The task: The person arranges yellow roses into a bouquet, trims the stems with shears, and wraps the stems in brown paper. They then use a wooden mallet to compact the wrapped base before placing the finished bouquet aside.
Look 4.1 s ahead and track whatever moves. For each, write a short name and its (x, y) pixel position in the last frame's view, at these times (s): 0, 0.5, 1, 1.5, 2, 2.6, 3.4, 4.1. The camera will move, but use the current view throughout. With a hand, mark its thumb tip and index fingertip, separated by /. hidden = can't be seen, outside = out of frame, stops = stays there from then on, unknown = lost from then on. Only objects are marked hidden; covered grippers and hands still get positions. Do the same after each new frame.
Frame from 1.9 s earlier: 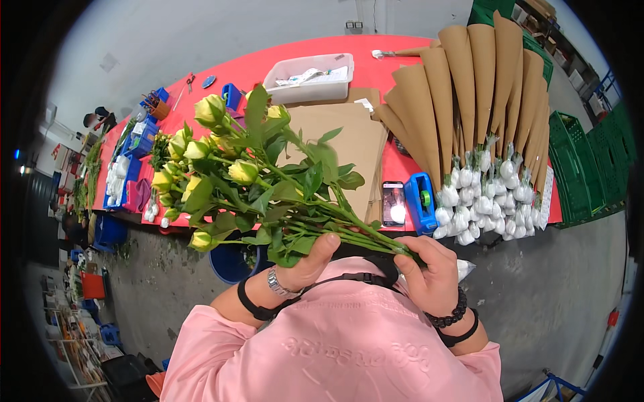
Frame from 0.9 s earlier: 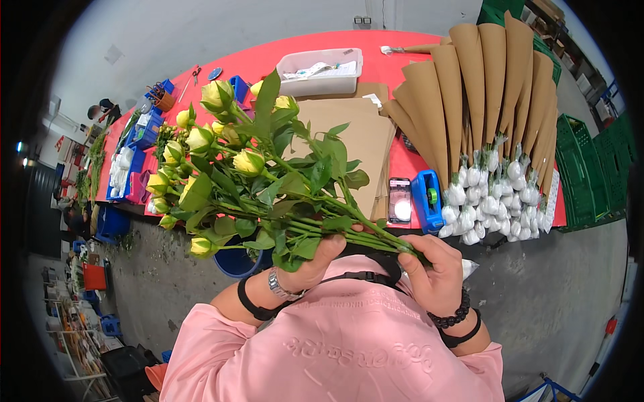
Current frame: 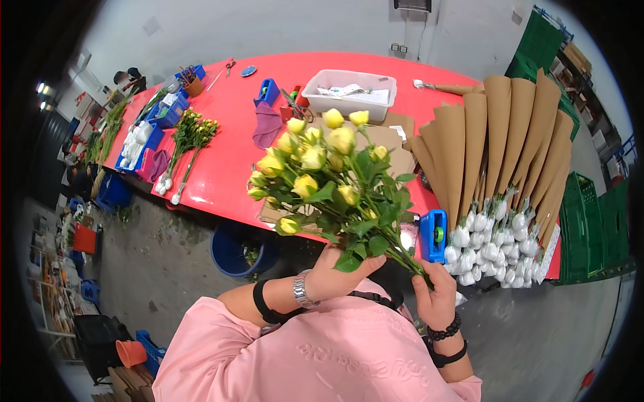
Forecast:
large yellow rose bouquet: (347, 201) (360, 224) (351, 201) (352, 184) (365, 176) (327, 182) (342, 186) (342, 189)
brown wrapping paper sheet: (377, 146) (377, 146) (377, 146) (377, 146) (301, 133) (287, 103) (330, 113) (327, 111)
left hand: (384, 259)/(387, 246) (360, 261)/(369, 249) (324, 237)/(328, 231) (331, 242)/(336, 236) (327, 223)/(328, 220) (314, 190)/(315, 184) (340, 165)/(335, 161) (330, 198)/(336, 181)
right hand: (416, 276)/(419, 263) (406, 282)/(409, 268) (398, 254)/(404, 238) (386, 226)/(392, 216) (385, 211)/(390, 200) (363, 210)/(362, 203) (348, 201)/(364, 185) (341, 199)/(358, 188)

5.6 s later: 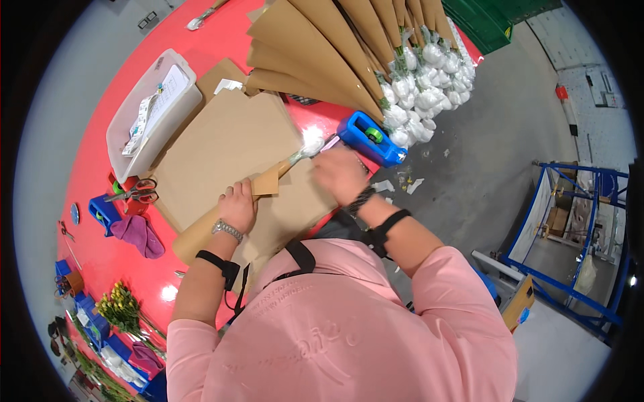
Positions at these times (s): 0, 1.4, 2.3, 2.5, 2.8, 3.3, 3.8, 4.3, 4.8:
large yellow rose bouquet: (252, 191) (349, 273) (379, 318) (397, 311) (398, 222) outside outside outside outside
brown wrapping paper sheet: (226, 214) (356, 285) (381, 344) (397, 337) (382, 247) outside outside outside outside
left hand: (255, 203)/(245, 182) (358, 280)/(330, 275) (386, 318)/(379, 302) (396, 312)/(387, 294) (404, 292)/(399, 279) (362, 262)/(345, 256) (358, 307)/(349, 307) (352, 311)/(345, 314) (271, 315)/(266, 314)
right hand: (324, 171)/(323, 165) (390, 190)/(394, 187) (404, 304)/(405, 299) (405, 291)/(401, 290) (420, 209)/(420, 196) (434, 11)/(443, 1) (416, 16)/outside (419, 29)/(427, 14) (428, 42)/(445, 31)

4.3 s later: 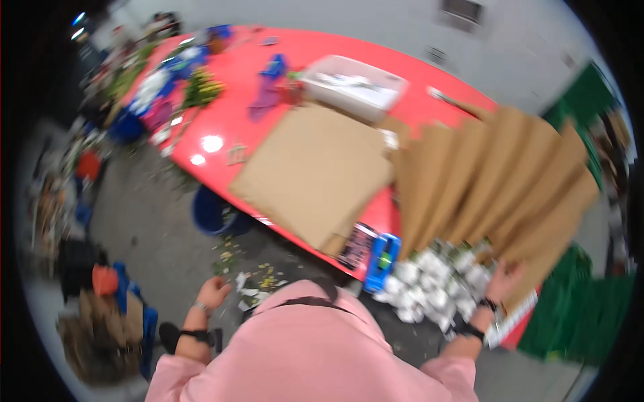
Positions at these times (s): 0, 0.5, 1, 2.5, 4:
slim yellow rose bouquet: (196, 109) (196, 109) (196, 109) (210, 130) (188, 203)
left hand: (228, 288)/(224, 285) (214, 221)/(213, 218) (181, 172)/(181, 182) (215, 158)/(220, 156) (228, 257)/(245, 248)
right hand: (504, 261)/(522, 261) (498, 277)/(517, 286) (413, 313)/(426, 316) (254, 235)/(270, 222) (252, 284)/(257, 271)

